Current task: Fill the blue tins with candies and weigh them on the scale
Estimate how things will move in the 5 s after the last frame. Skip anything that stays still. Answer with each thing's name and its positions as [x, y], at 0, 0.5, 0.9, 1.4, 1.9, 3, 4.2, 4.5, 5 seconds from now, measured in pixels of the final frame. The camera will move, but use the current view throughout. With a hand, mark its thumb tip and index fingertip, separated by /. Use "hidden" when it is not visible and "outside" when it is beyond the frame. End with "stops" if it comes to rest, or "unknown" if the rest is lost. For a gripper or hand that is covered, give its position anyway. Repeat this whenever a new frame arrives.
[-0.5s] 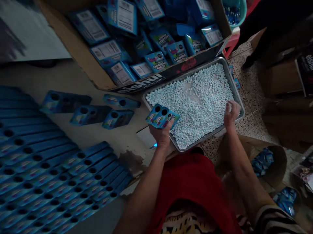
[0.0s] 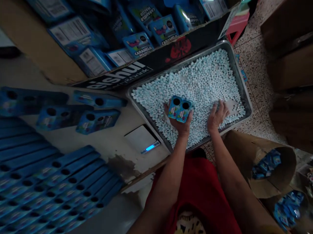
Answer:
blue candy tin: [178, 116] [194, 111] [176, 119] [171, 121] [171, 121] [164, 120] [161, 110] [163, 111] [161, 109]
blue candy tin: [168, 109] [187, 103] [169, 112] [166, 113] [167, 113] [156, 113] [155, 100] [163, 102] [158, 99]

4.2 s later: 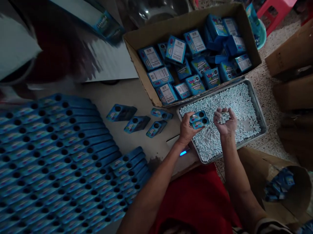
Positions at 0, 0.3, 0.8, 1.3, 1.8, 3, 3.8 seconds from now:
blue candy tin: [198, 116] [203, 118] [201, 116] [202, 121] [201, 115] [201, 118] [199, 118]
left hand: [205, 126]/[195, 114] [203, 124]/[202, 115] [206, 127]/[200, 113] [204, 131]/[203, 117] [206, 126]/[199, 112] [206, 128]/[199, 115] [205, 127]/[197, 115]
right hand: [229, 106]/[227, 111] [230, 106]/[227, 111] [228, 106]/[223, 113] [225, 106]/[219, 116] [231, 110]/[226, 113] [220, 117]/[215, 117] [225, 112]/[220, 118]

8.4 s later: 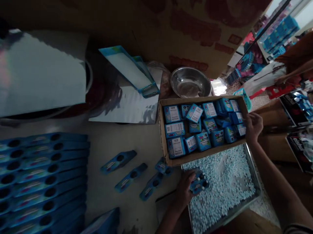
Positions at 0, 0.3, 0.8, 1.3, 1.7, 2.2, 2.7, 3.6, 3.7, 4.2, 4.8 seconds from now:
blue candy tin: [197, 178] [196, 179] [196, 176] [197, 177] [199, 178] [198, 177] [199, 178] [197, 175] [199, 175] [215, 179] [200, 181]
left hand: [198, 188]/[196, 175] [198, 186]/[195, 174] [198, 186]/[193, 173] [201, 187]/[195, 173] [203, 189]/[197, 173] [201, 188]/[196, 172] [203, 196]/[197, 175] [196, 182]/[194, 170] [198, 180]/[196, 169] [215, 186]/[215, 174] [196, 187]/[195, 177]
right hand: [248, 117]/[251, 117] [232, 164]/[231, 161] [209, 161]/[215, 151] [219, 169]/[217, 170] [230, 177]/[231, 177] [232, 180]/[234, 183] [233, 182]/[234, 184] [225, 177]/[227, 182] [229, 176]/[231, 182] [245, 179]/[238, 187] [233, 176]/[235, 179]

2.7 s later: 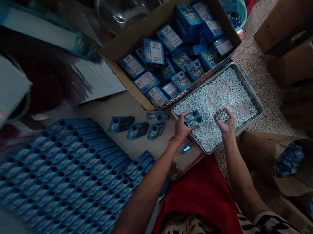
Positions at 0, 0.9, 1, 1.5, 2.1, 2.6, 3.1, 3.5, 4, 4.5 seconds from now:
blue candy tin: [191, 116] [187, 113] [187, 112] [200, 109] [185, 115] [166, 122] stops
left hand: [199, 126]/[189, 114] [187, 118]/[184, 112] [187, 116]/[185, 109] [202, 114]/[200, 106] [183, 119]/[180, 113] [171, 128]/[162, 124] [199, 123]/[196, 118] [200, 121]/[196, 117] [195, 119]/[194, 115] [192, 123]/[189, 118]
right hand: [224, 108]/[225, 109] [219, 109]/[220, 111] [221, 106]/[222, 109] [219, 90]/[217, 103] [227, 104]/[228, 106] [222, 101]/[222, 106] [213, 100]/[214, 112] [208, 103]/[204, 112] [216, 99]/[211, 109] [210, 117]/[210, 114]

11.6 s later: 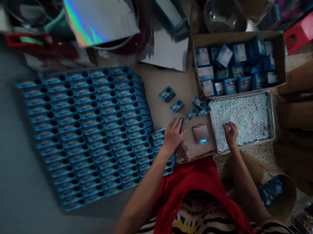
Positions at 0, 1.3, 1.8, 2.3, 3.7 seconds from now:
blue candy tin: [224, 56] [219, 108] [230, 112] [237, 114] [230, 115]
left hand: [185, 128]/[183, 119] [223, 114]/[213, 109] unknown
right hand: [224, 124]/[225, 124] [216, 142]/[213, 138] [246, 122]/[249, 117] [244, 121]/[246, 115] [267, 112]/[258, 110]

